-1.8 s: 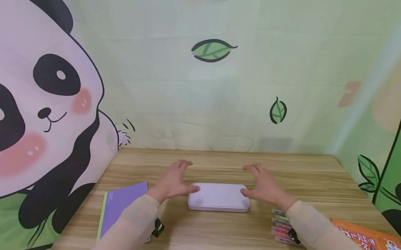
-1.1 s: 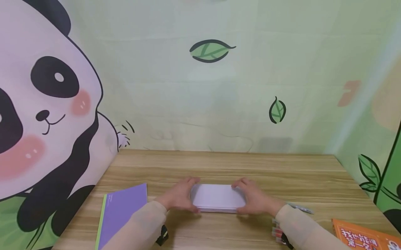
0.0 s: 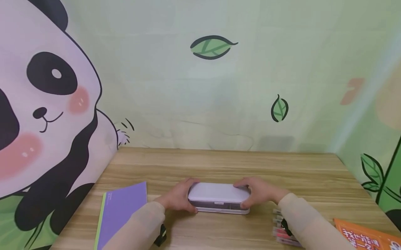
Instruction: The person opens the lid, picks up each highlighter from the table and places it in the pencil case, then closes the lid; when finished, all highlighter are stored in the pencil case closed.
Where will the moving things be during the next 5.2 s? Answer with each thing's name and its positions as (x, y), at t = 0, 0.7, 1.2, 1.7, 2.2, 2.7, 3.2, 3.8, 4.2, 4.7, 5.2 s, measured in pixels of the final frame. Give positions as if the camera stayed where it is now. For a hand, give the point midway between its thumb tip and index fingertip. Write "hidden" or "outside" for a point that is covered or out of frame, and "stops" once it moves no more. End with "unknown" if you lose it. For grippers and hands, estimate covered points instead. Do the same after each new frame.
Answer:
pale lilac pencil case: (219, 198) (220, 191) stops
gray highlighter: (299, 208) (299, 208) (299, 208) (299, 208) (299, 208) (291, 203) (290, 203) (268, 196) (247, 191) (224, 191) (215, 192)
right hand: (232, 190) (239, 168) (239, 166) (243, 165) (259, 173) (273, 193) (280, 198) (260, 191) (239, 185) (219, 186) (211, 186)

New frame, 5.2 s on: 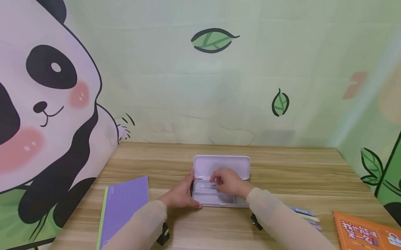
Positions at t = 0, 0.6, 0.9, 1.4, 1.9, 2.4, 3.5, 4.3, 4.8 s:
blue highlighter: (302, 211) (302, 211) hidden hidden hidden (293, 206) (260, 191) (230, 181) (218, 187)
right hand: (212, 180) (223, 183) (233, 185) (253, 187) (266, 195) (279, 200) (250, 185) (224, 177) (211, 182)

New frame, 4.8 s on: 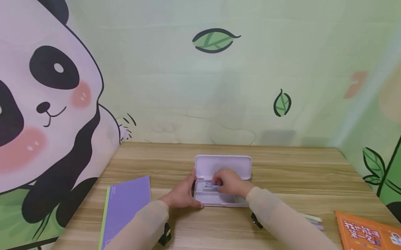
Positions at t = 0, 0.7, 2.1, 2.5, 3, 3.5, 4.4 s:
yellow highlighter: (311, 218) (311, 218) (311, 218) (300, 212) (297, 208) (271, 197) (240, 182)
right hand: (213, 182) (226, 182) (276, 201) (281, 202) (279, 200) (258, 190) (230, 176)

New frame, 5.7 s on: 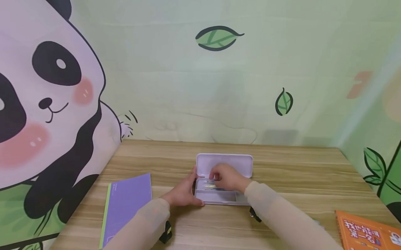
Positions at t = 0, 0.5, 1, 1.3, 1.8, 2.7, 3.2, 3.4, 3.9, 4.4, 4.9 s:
green highlighter: (299, 219) (299, 219) (299, 219) (299, 219) (299, 219) (295, 212) (287, 202) (278, 196) (256, 185) (232, 181) (221, 183)
right hand: (211, 177) (228, 181) (248, 187) (260, 193) (271, 201) (277, 203) (270, 194) (264, 188) (243, 179) (221, 176) (210, 177)

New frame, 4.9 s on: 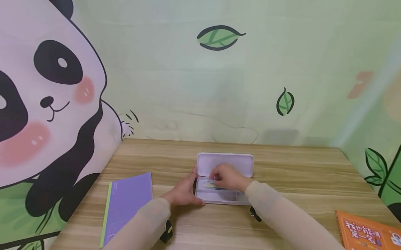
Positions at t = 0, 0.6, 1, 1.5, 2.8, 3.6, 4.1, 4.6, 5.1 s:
pink highlighter: (299, 223) (299, 223) (299, 223) (299, 223) (301, 221) (295, 212) (279, 201) (256, 189) (238, 183)
right hand: (210, 177) (215, 175) (226, 178) (247, 184) (279, 208) (274, 203) (260, 193) (241, 183) (226, 178)

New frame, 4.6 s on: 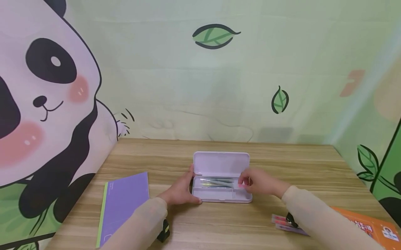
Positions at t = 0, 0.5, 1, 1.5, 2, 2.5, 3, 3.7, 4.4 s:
pink highlighter: (252, 187) (234, 181) (226, 177) (224, 180) stops
coral pink highlighter: (282, 219) (282, 219) (282, 219) (282, 219) (282, 219) (282, 219) (282, 219) (291, 218) (283, 208)
right hand: (237, 181) (222, 177) (212, 173) (215, 171) (229, 177) (245, 187) (262, 199) (272, 207) (268, 198)

